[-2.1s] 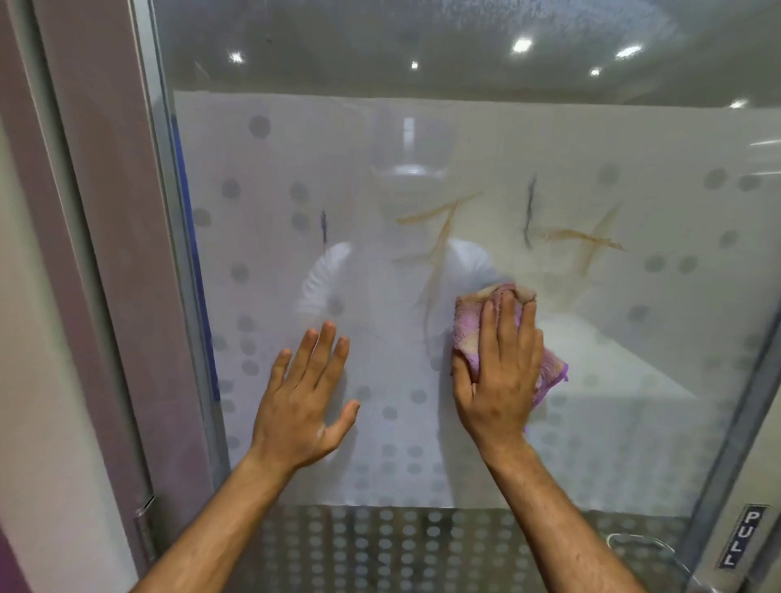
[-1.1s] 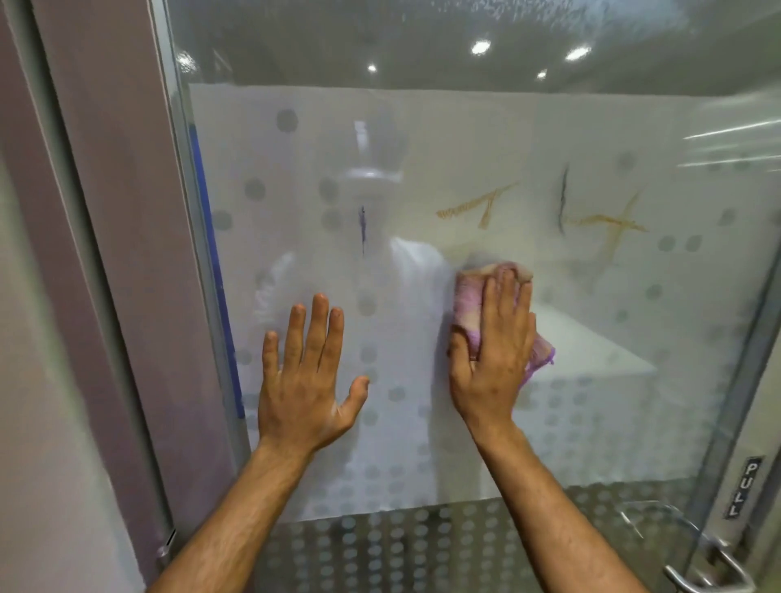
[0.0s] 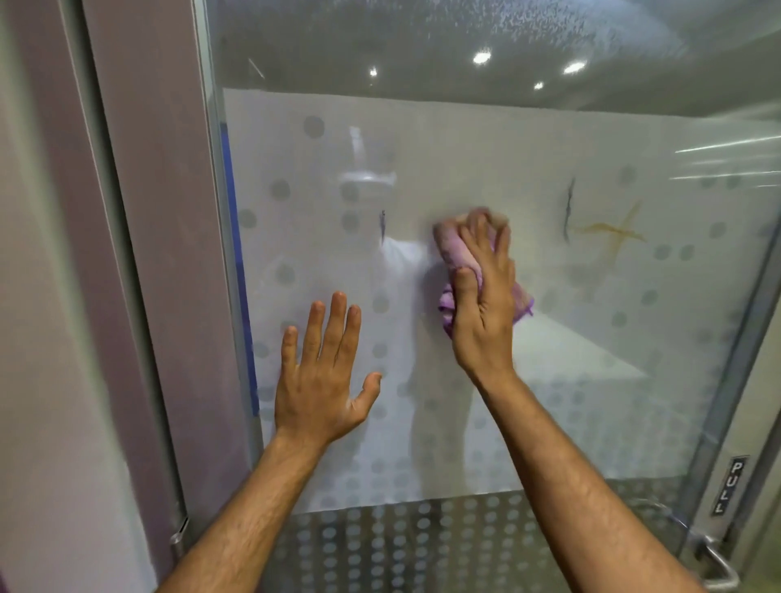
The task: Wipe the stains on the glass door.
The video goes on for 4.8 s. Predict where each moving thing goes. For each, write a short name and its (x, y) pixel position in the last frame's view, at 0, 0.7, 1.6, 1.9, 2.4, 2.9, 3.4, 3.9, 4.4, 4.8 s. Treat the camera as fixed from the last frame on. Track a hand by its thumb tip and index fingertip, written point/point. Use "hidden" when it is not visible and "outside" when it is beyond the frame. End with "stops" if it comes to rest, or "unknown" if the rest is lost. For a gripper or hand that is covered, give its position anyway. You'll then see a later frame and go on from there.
purple cleaning rag: (478, 269) (479, 317) (616, 360) (662, 322) (627, 246) (639, 370) (605, 219) (568, 320) (650, 345) (559, 298)
left hand: (372, 367)/(345, 304) (371, 367)/(346, 305) (428, 320)/(403, 246) (473, 283)/(443, 213) (472, 282)/(441, 212) (473, 284)/(444, 216) (471, 290)/(446, 222) (473, 289)/(444, 223) (408, 317)/(365, 249) (417, 325)/(364, 251)
right hand: (464, 264)/(466, 226) (465, 322)/(460, 288) (586, 360)/(643, 329) (648, 308)/(697, 281) (604, 248)/(619, 208) (603, 373)/(643, 331) (583, 203)/(610, 171) (539, 335)/(556, 293) (631, 334)/(680, 310) (517, 288)/(569, 259)

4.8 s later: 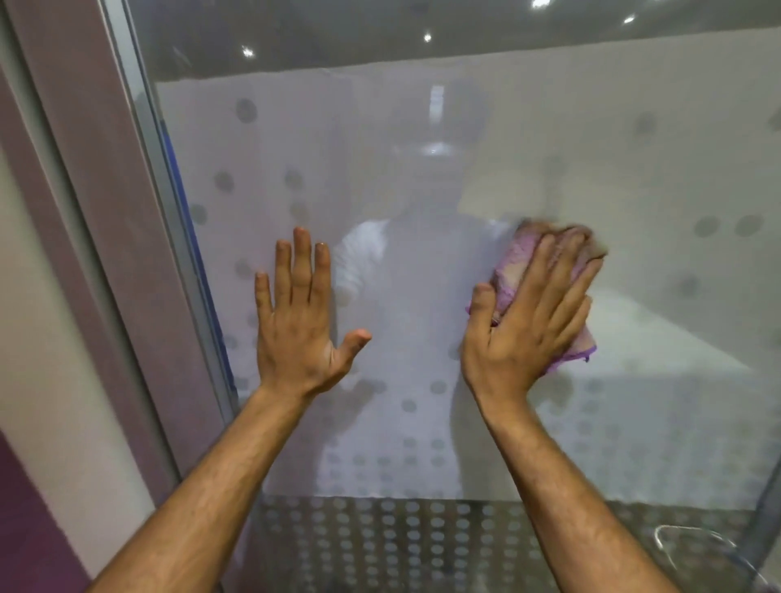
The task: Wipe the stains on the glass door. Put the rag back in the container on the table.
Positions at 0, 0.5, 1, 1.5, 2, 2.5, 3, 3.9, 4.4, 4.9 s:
purple cleaning rag: (541, 291) (429, 364) (528, 223) (439, 186) (510, 365) (501, 493) outside hidden hidden hidden
left hand: (370, 321)/(311, 242) (352, 342)/(311, 264) (333, 352)/(297, 284) (332, 352)/(299, 286) (331, 354)/(299, 287) (330, 394)/(311, 321) outside unknown
right hand: (489, 279)/(555, 242) (407, 392)/(406, 337) (472, 215)/(546, 161) (414, 197)/(428, 136) (480, 363)/(528, 325) (506, 515)/(487, 466) outside unknown

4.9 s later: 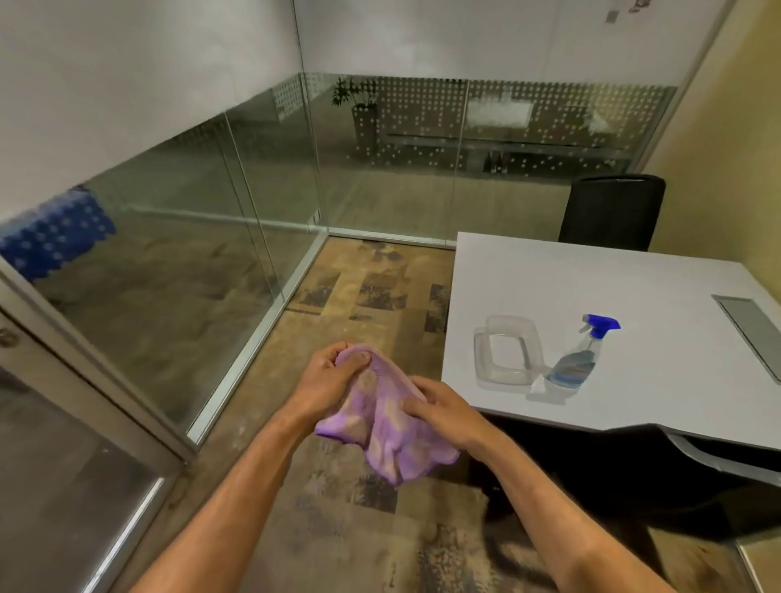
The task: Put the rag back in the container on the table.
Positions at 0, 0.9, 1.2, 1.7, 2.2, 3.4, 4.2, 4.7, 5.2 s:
purple cleaning rag: (384, 416) (465, 304) (489, 296) (512, 306) (525, 327) (508, 335) (518, 320) stops
left hand: (368, 356)/(370, 365) (429, 258)/(463, 288) (470, 265)/(484, 289) (511, 308)/(506, 276) (517, 306)/(514, 306) (500, 331)/(500, 322) (526, 321)/(521, 311) (562, 331)/(562, 319) (582, 358)/(579, 341)
right hand: (398, 401)/(390, 395) (485, 264)/(488, 256) (499, 278)/(511, 252) (530, 302)/(525, 291) (542, 314)/(545, 311) (526, 331)/(524, 326) (533, 314)/(537, 305) (616, 295)/(612, 282) (599, 324)/(596, 315)

